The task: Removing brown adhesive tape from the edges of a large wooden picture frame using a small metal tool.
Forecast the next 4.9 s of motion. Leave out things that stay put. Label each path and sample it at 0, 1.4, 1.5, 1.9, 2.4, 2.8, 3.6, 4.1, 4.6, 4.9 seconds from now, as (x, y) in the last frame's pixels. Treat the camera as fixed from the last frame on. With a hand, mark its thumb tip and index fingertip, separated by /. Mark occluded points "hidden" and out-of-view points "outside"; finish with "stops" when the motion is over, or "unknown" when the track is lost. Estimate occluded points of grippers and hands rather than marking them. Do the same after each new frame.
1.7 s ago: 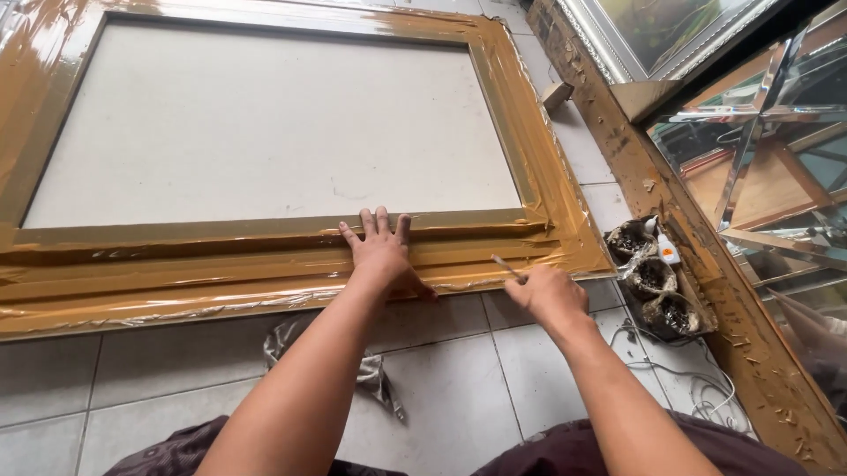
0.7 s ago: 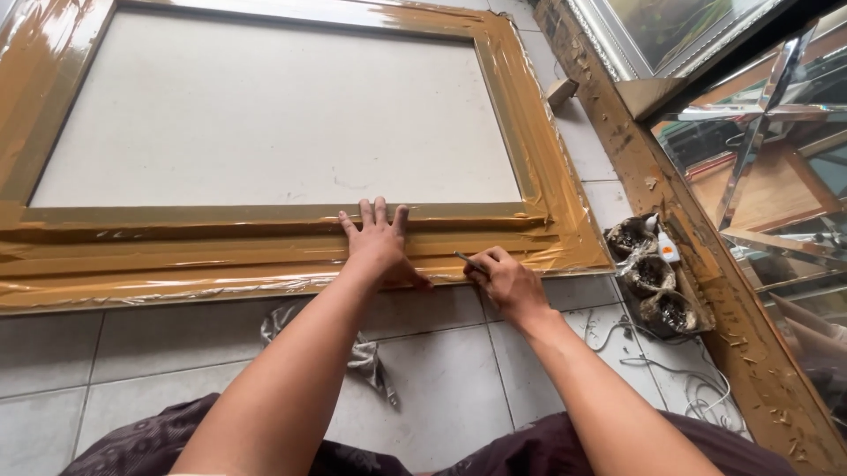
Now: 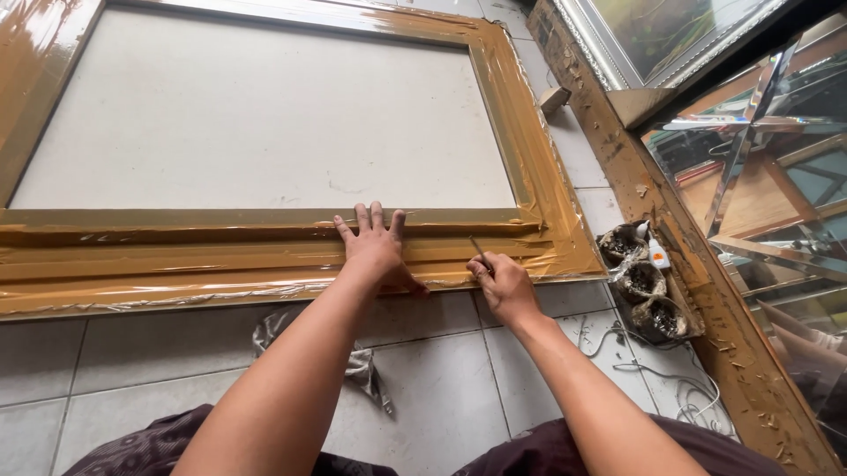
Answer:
red-handled screwdriver: (487, 263) (486, 263) (480, 267) (509, 262) (495, 264) (498, 291) (461, 305) (448, 302) stops
right hand: (470, 264)/(469, 269) (470, 276)/(467, 272) (462, 282)/(461, 274) (490, 273)/(491, 270) (485, 269)/(487, 276) (482, 307)/(486, 293) (458, 319)/(455, 294) (456, 328)/(448, 293) (441, 316)/(441, 288) (441, 301)/(439, 314)

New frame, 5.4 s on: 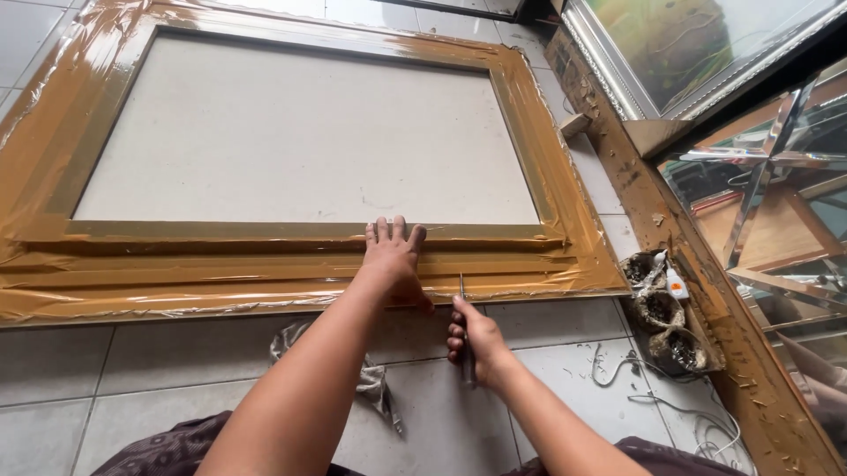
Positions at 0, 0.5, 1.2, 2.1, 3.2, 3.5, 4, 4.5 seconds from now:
red-handled screwdriver: (464, 315) (498, 283) (487, 281) (533, 302) (448, 323) (449, 319) (450, 322) (440, 323)
left hand: (432, 314)/(422, 234) (434, 315)/(423, 235) (432, 314)/(422, 235) (428, 317)/(443, 267) (403, 320)/(384, 243) (400, 306)/(379, 222) (406, 310)/(377, 222) (392, 290)/(379, 220)
right hand: (461, 296)/(459, 319) (481, 280)/(482, 280) (468, 291)/(470, 291) (514, 317)/(518, 315) (447, 339)/(445, 311) (452, 333)/(449, 308) (451, 335)/(451, 312) (439, 333)/(439, 315)

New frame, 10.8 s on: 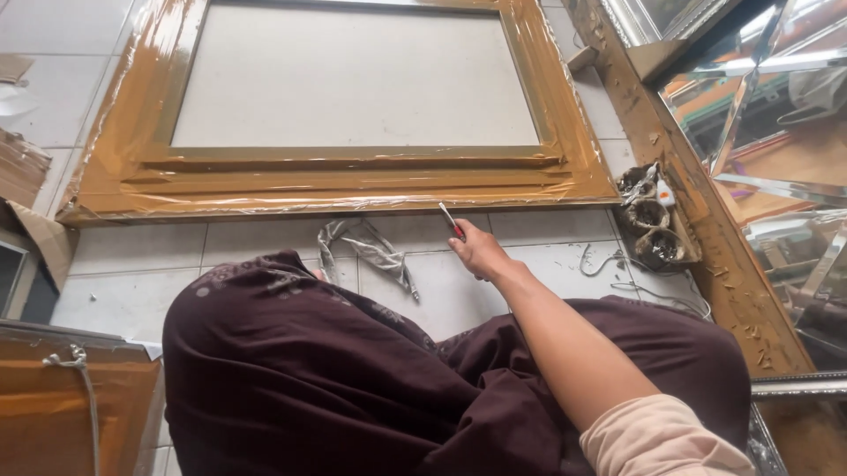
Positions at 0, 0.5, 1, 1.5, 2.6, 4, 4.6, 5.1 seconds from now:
red-handled screwdriver: (458, 230) (459, 230) (456, 234) (462, 230) (446, 226) (458, 186) (454, 182) (450, 187)
left hand: outside/(59, 87) (130, 130)/(178, 126) unknown
right hand: (447, 246)/(451, 226) (451, 244)/(452, 224) (449, 247)/(451, 227) (460, 236)/(463, 225) (452, 212)/(439, 225) (445, 199)/(446, 200) (436, 195)/(438, 193) (441, 195)/(445, 199)

